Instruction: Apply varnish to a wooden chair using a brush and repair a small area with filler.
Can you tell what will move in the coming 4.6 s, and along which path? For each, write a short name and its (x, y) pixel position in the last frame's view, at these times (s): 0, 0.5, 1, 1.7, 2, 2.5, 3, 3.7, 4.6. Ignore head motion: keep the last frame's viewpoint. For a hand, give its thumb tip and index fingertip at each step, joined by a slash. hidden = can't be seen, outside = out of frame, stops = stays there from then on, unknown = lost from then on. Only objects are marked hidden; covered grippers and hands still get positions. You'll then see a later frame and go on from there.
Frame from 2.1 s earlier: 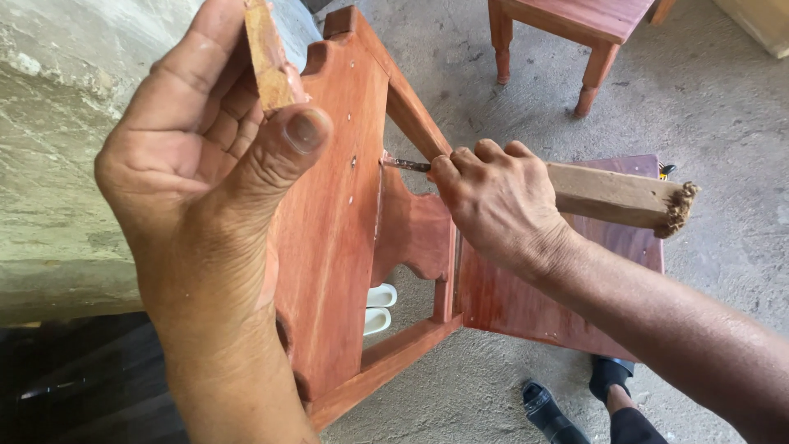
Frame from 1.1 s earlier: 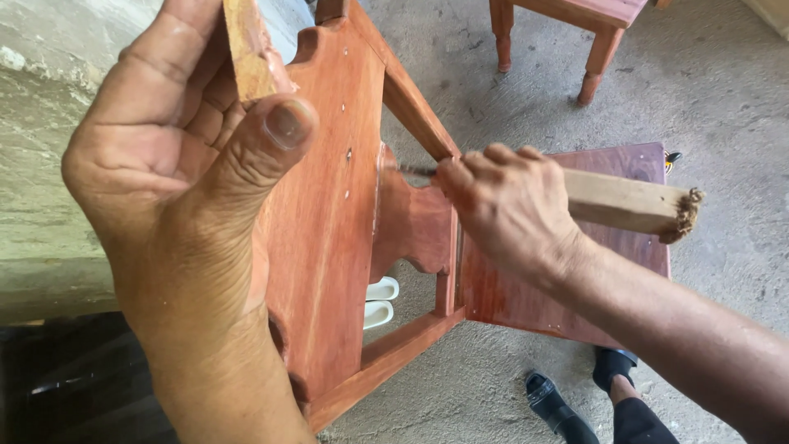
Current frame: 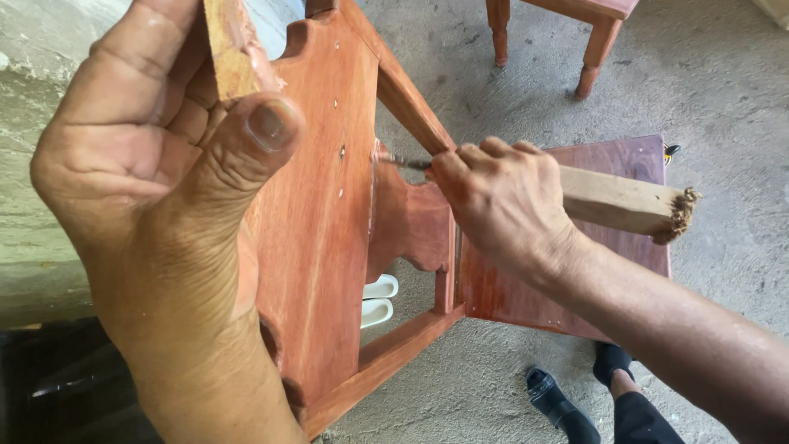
small wood block with pink filler: (238, 52) (242, 49) (239, 54) (263, 42) (271, 31) (291, 20) (286, 12) hidden outside
chisel with wooden handle: (562, 191) (551, 226) (555, 235) (557, 268) (578, 169) (567, 171) (567, 192) (716, 351) outside
left hand: (282, 150)/(221, 14) (286, 155)/(232, 12) (276, 155)/(206, 14) (302, 151)/(214, 19) (318, 130)/(200, 6) (330, 119)/(221, 1) (327, 109)/outside unknown
right hand: (452, 178)/(460, 179) (452, 230)/(442, 196) (448, 254)/(443, 217) (456, 278)/(448, 242) (471, 160)/(470, 148) (463, 175)/(464, 157) (461, 201)/(458, 169) (672, 348)/(667, 338) outside

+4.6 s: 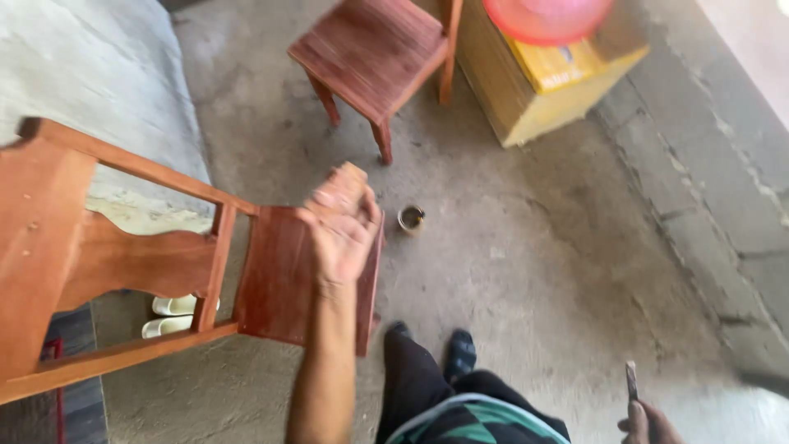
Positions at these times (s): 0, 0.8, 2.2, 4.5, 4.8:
small wood block with pink filler: (341, 187) (345, 93) (284, 5) stops
chisel with wooden handle: (636, 413) (490, 143) (442, 40) (425, 14) (425, 14)
open orange varnish can: (411, 221) (411, 221) (411, 221) hidden (353, 100)
left hand: (298, 215)/(336, 174) (340, 132)/(362, 127) (393, 117)/(384, 119) (408, 124)/(374, 129) (393, 117)/(353, 105)
right hand: (635, 403)/(634, 404) (505, 153)/(504, 150) (438, 75)/(439, 72) unknown

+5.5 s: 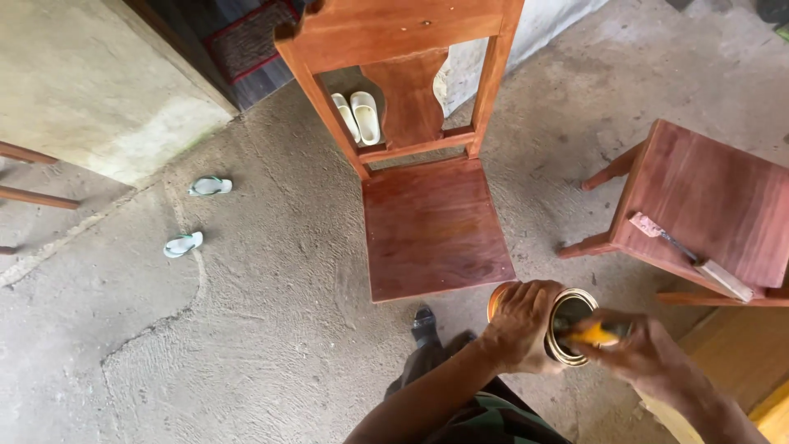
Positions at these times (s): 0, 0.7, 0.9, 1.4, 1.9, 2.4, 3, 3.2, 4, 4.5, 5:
open orange varnish can: (551, 321) (448, 218) (331, 145) outside outside outside outside outside outside outside outside
paintbrush with yellow handle: (592, 333) (505, 220) (477, 186) (427, 76) (434, 69) (403, 76) (351, 75) (410, 76) (399, 90) (407, 67) (409, 63)
left hand: (564, 361)/(562, 288) (459, 255)/(441, 192) (350, 187)/(330, 114) outside outside outside outside outside outside outside outside
right hand: (580, 350)/(569, 331) (485, 236)/(488, 221) (453, 193)/(458, 186) (420, 63)/(426, 75) (429, 56)/(433, 64) (397, 67)/(403, 70) (350, 66)/(353, 72) (400, 63)/(401, 70) (401, 76)/(403, 85) (407, 52)/(410, 60) (406, 50)/(408, 60)

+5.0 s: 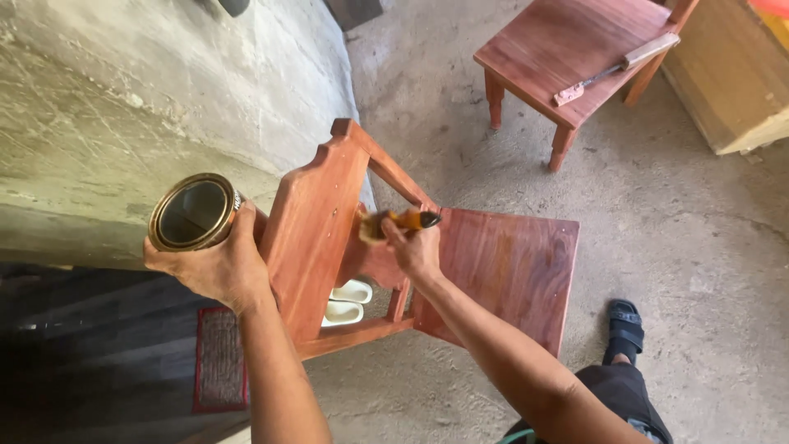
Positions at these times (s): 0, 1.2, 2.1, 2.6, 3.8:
open orange varnish can: (202, 216) (203, 219) (198, 215) (199, 220) (168, 237)
paintbrush with yellow handle: (397, 223) (394, 235) (399, 221) (395, 227) (375, 271)
left hand: (243, 202)/(152, 230) (248, 207)/(158, 232) (242, 202)/(154, 230) (241, 204)/(152, 235) (216, 219)/(116, 257)
right hand: (385, 221)/(392, 223) (383, 242)/(385, 233) (384, 219)/(397, 225) (387, 219)/(394, 220) (363, 271)/(368, 269)

